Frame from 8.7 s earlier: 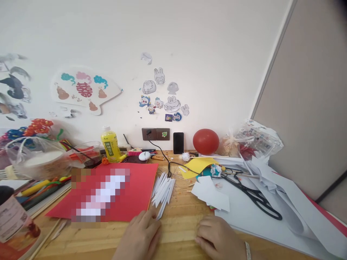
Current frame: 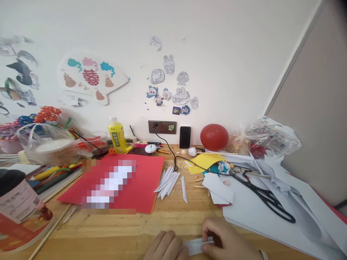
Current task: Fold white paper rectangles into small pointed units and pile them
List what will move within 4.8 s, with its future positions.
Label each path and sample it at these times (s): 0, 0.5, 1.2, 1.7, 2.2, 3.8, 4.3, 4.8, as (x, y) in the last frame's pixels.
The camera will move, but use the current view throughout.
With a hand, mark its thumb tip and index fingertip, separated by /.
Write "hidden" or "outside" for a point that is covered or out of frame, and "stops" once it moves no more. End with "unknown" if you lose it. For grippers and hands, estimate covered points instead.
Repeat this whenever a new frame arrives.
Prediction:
white paper rectangle: (195, 246) (181, 235) (190, 237) (189, 237) (189, 237) outside outside outside
right hand: (206, 251)/(205, 247) (196, 248)/(185, 255) (201, 252)/(199, 257) (204, 253)/(202, 252) (205, 249)/(202, 243) (200, 238)/(198, 243) (200, 242)/(200, 250) (200, 241)/(196, 246)

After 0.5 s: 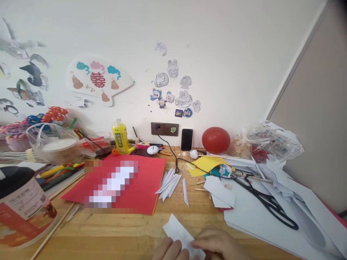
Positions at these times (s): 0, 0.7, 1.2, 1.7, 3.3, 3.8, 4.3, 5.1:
white paper rectangle: (183, 237) (191, 239) (190, 240) (191, 239) outside outside outside outside
right hand: (198, 251)/(186, 258) (202, 256)/outside (206, 257)/(203, 255) (206, 253)/(203, 246) (201, 241)/(199, 246) (202, 245)/(201, 253) (201, 244)/(197, 250) (215, 254)/(211, 259)

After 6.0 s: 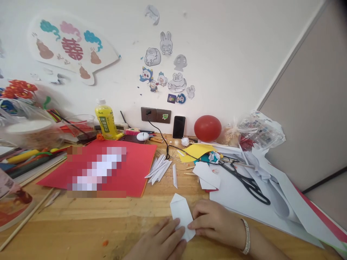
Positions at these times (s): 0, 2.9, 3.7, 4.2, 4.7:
white paper rectangle: (183, 217) (190, 240) (191, 243) (186, 241) (179, 235)
left hand: (180, 253)/(186, 244) (177, 245)/(184, 241) (186, 257)/(183, 241) unknown
right hand: (190, 231)/(188, 230) (186, 218)/(187, 224) (188, 220)/(186, 223) outside/(193, 241) (184, 250)/(195, 243)

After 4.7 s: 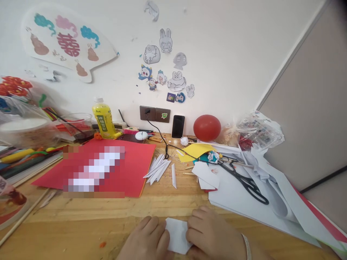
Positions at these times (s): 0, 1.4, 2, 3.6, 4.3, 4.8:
white paper rectangle: (178, 235) (177, 223) (177, 223) (182, 227) (175, 221) (176, 217)
left hand: (167, 236)/(166, 247) (159, 223)/(162, 231) (159, 222)/(162, 230) (169, 242)/(170, 244) (161, 226)/(171, 230) (162, 217)/(165, 230)
right hand: (183, 250)/(194, 244) (192, 225)/(189, 225) (193, 231)/(185, 236) (194, 214)/(185, 220) (186, 218)/(186, 228) (189, 217)/(189, 222)

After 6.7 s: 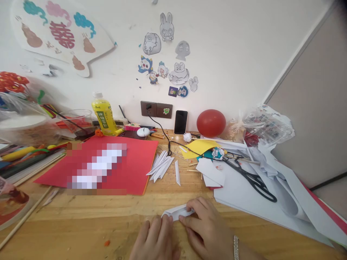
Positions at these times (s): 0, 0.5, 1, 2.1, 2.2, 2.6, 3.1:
white paper rectangle: (177, 212) (180, 213) (180, 217) (180, 222) (182, 225) (183, 230) (182, 231)
right hand: (190, 221)/(182, 223) (207, 212)/(202, 220) (190, 213)/(187, 219) (190, 214)/(188, 220) (187, 225)/(187, 224) (189, 222)/(190, 230) (186, 227)/(190, 230)

